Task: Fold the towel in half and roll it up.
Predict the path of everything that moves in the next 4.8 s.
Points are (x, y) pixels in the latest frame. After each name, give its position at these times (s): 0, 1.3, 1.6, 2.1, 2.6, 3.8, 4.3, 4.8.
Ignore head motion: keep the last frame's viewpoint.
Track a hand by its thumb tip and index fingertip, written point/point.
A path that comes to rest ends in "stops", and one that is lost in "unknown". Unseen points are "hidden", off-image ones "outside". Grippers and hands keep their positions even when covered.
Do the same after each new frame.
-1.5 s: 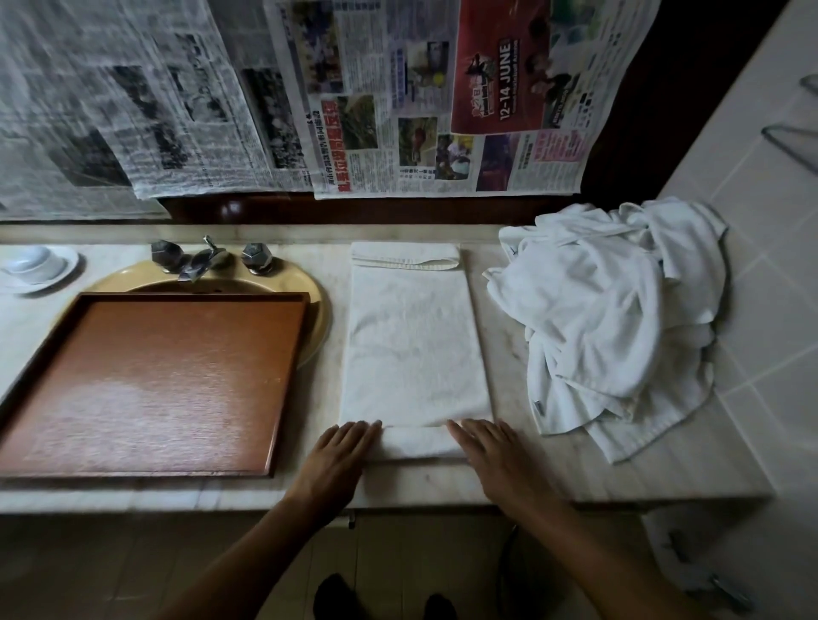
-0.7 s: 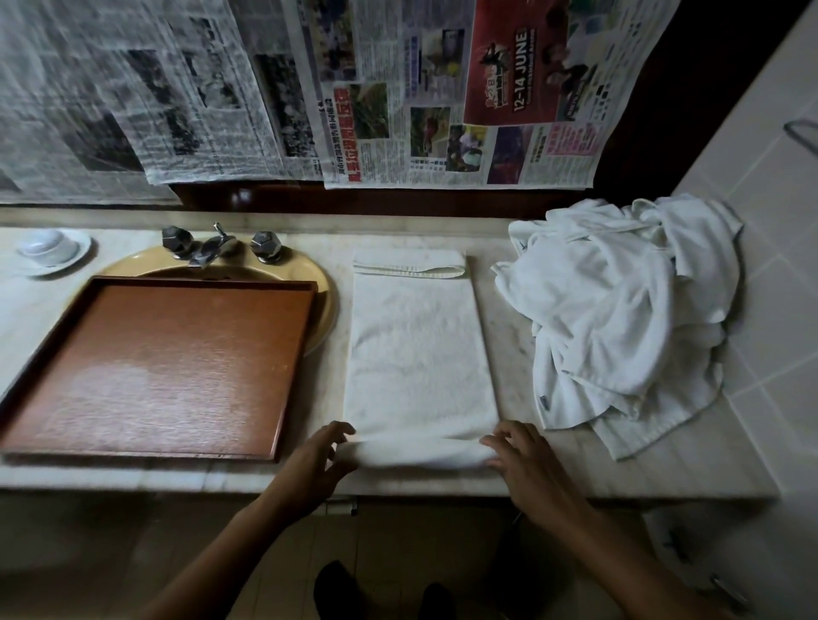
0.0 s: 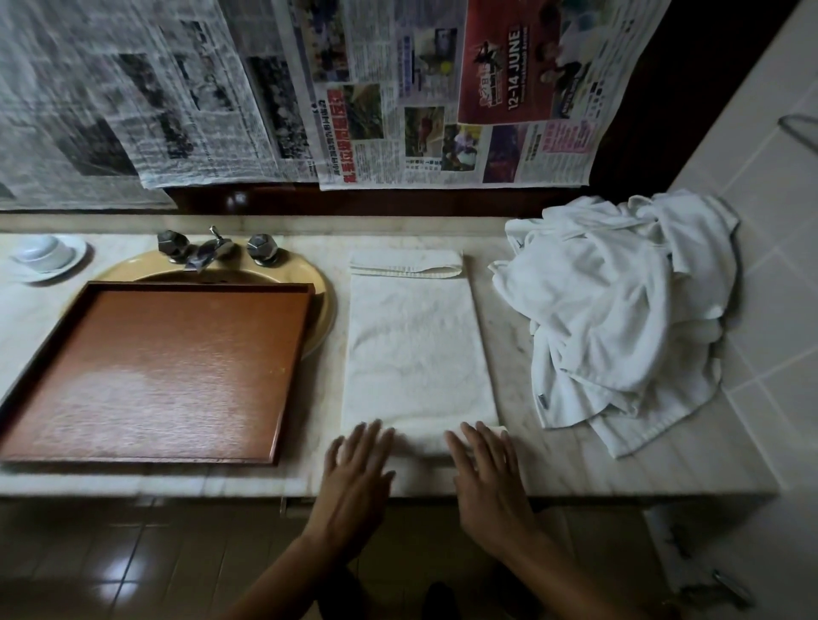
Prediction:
white hand towel: (418, 360) (417, 381) (417, 376) (417, 369) (416, 386) (413, 398) (415, 393) (417, 390)
left hand: (388, 474)/(385, 433) (371, 466)/(376, 441) (371, 451)/(365, 440) (405, 451)/(397, 414) (405, 463)/(392, 439) (415, 484)/(401, 454) stops
right hand: (466, 481)/(453, 435) (472, 456)/(459, 437) (471, 471)/(447, 443) (451, 459)/(444, 419) (452, 473)/(456, 443) (411, 348)/(404, 331) (438, 297)/(430, 293) (372, 360)/(365, 339)

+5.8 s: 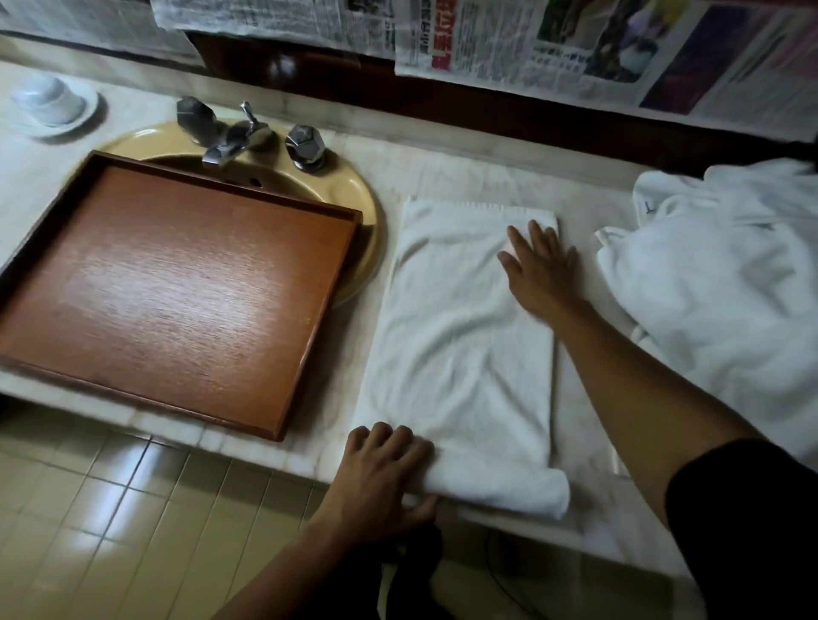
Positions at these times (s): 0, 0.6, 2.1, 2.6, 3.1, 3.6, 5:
white hand towel: (467, 371) (466, 374) (471, 381) (471, 369) (473, 416) (474, 403) (478, 392)
left hand: (440, 502)/(429, 459) (442, 499)/(429, 437) (403, 451)/(389, 417) (426, 468)/(426, 406) (413, 493)/(402, 462) (422, 447)/(403, 444) (435, 478)/(423, 412)
right hand: (505, 257)/(513, 232) (505, 531)/(503, 467) (501, 519)/(509, 458) (510, 496)/(513, 432) (514, 531)/(520, 472) (496, 519)/(500, 471) (572, 446)/(574, 457)

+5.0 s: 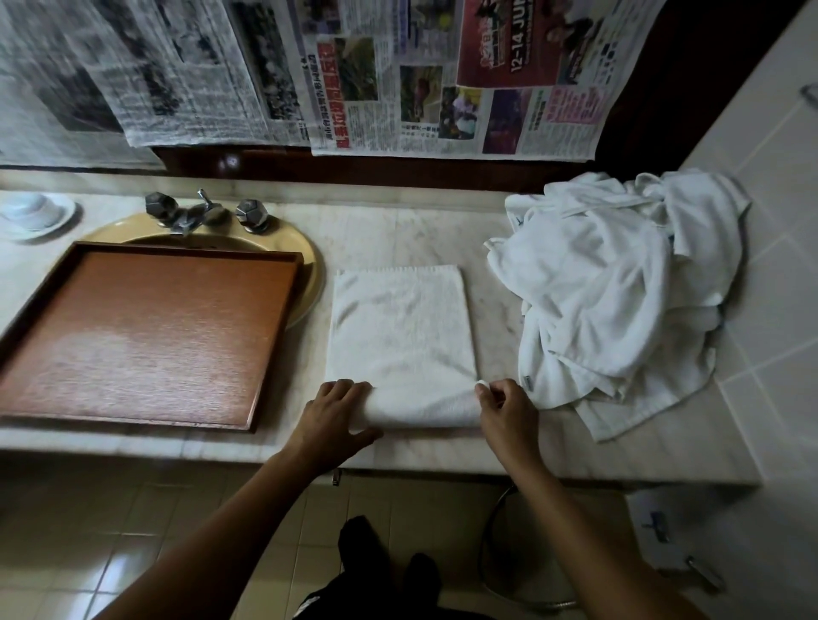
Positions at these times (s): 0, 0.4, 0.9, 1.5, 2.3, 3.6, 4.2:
white hand towel: (404, 360) (405, 361) (403, 360) (411, 397) (410, 381) (416, 407) (416, 404)
left hand: (381, 432)/(367, 389) (382, 435)/(370, 390) (380, 435)/(367, 389) (360, 472)/(348, 428) (353, 399)/(332, 409) (369, 463)/(363, 415) (363, 429)/(357, 409)
right hand: (481, 386)/(485, 396) (487, 394)/(487, 394) (467, 438)/(462, 385) (482, 476)/(483, 421) (479, 418)/(470, 399) (508, 457)/(472, 408) (431, 471)/(431, 415)

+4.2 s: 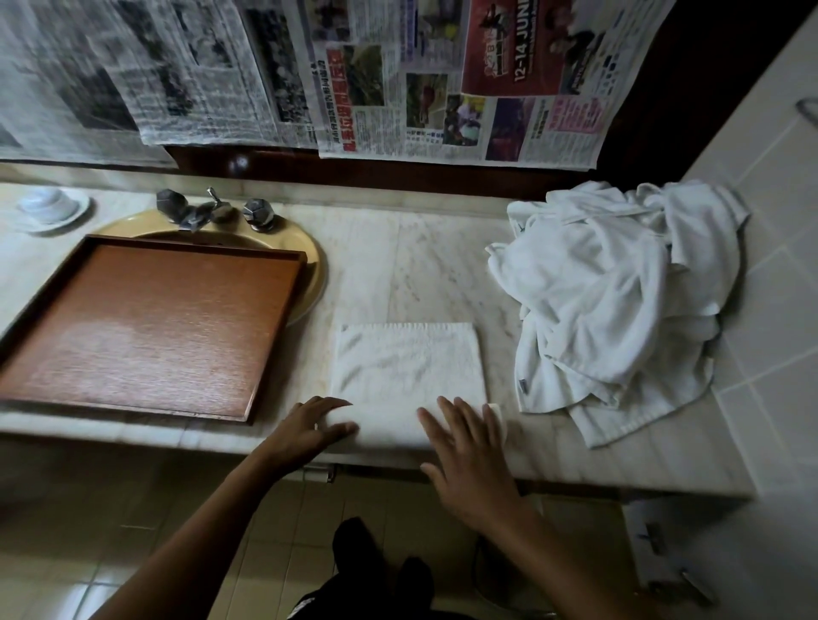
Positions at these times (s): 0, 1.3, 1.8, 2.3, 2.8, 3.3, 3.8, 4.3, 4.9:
white hand towel: (410, 403) (404, 411) (403, 399) (404, 413) (398, 394) (396, 401) (368, 369) (313, 341) (216, 331)
left hand: (355, 424)/(352, 406) (396, 450)/(375, 408) (387, 456)/(380, 392) (400, 423)/(385, 399) (367, 378)/(349, 361) (362, 391)/(364, 398) (286, 338)/(299, 342) (223, 349)/(234, 335) (154, 358)/(159, 368)
right hand: (422, 470)/(425, 414) (451, 477)/(422, 416) (447, 437)/(416, 382) (442, 454)/(415, 393) (437, 427)/(412, 363) (429, 429)/(411, 370) (444, 370)/(472, 350) (395, 318)/(403, 307) (235, 253)/(279, 256)

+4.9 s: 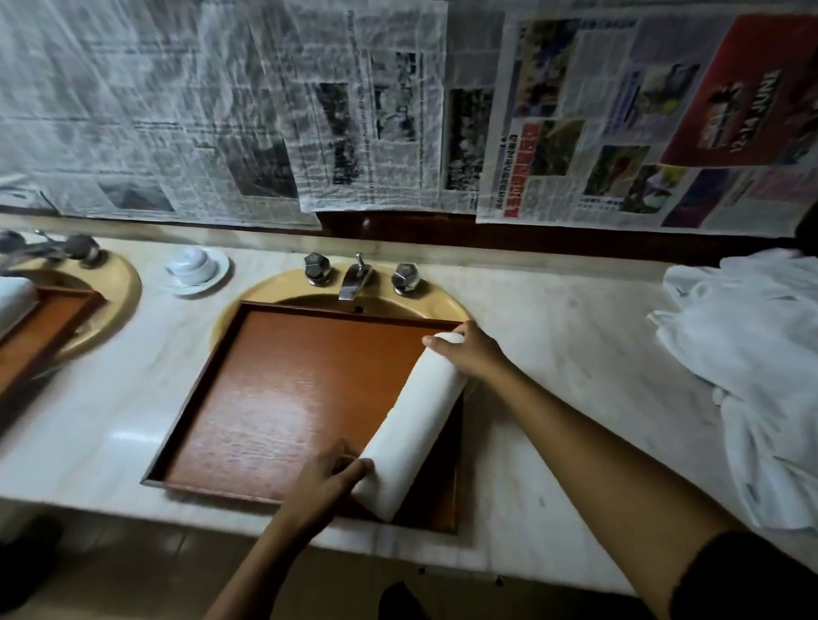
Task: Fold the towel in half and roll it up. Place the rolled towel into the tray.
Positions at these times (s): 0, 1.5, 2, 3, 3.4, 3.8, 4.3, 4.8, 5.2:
white hand towel: (413, 423) (428, 422) (432, 432) (407, 422) (394, 420) (430, 428) (429, 430) (428, 429) (435, 406)
left hand: (371, 461)/(364, 468) (442, 416)/(407, 371) (441, 416)/(414, 366) (416, 418)/(386, 369) (403, 414)/(379, 375) (418, 409)/(415, 384) (407, 424)/(404, 404) (407, 448)/(402, 422) (439, 398)/(436, 370)
right hand: (423, 335)/(451, 332) (409, 330)/(429, 346) (453, 352)/(457, 344) (424, 420)/(430, 404) (408, 434)/(407, 407) (441, 433)/(455, 410) (457, 447)/(464, 419) (450, 456)/(456, 425) (529, 441)/(527, 420)

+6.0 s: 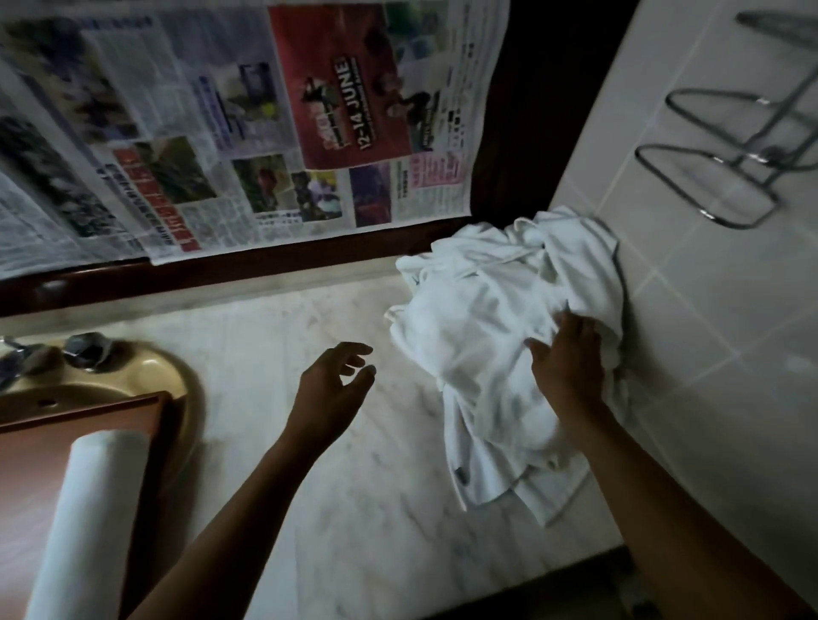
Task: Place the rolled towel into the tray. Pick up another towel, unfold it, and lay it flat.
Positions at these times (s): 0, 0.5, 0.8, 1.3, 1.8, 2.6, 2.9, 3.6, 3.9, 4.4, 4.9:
white hand towel: (578, 288) (593, 298) (515, 347) (328, 455) outside outside outside outside outside outside (328, 617)
left hand: (371, 370)/(373, 353) (460, 307)/(452, 285) (490, 252)/(494, 224) (292, 328)/(322, 332) outside outside outside outside outside outside (169, 527)/(142, 555)
right hand: (529, 347)/(562, 326) (600, 231)/(591, 228) (572, 171)/(544, 177) (458, 402)/(474, 404) outside outside outside/(442, 568) (481, 602)/(467, 611) (485, 604)/(486, 618) outside (436, 458)/(448, 475)

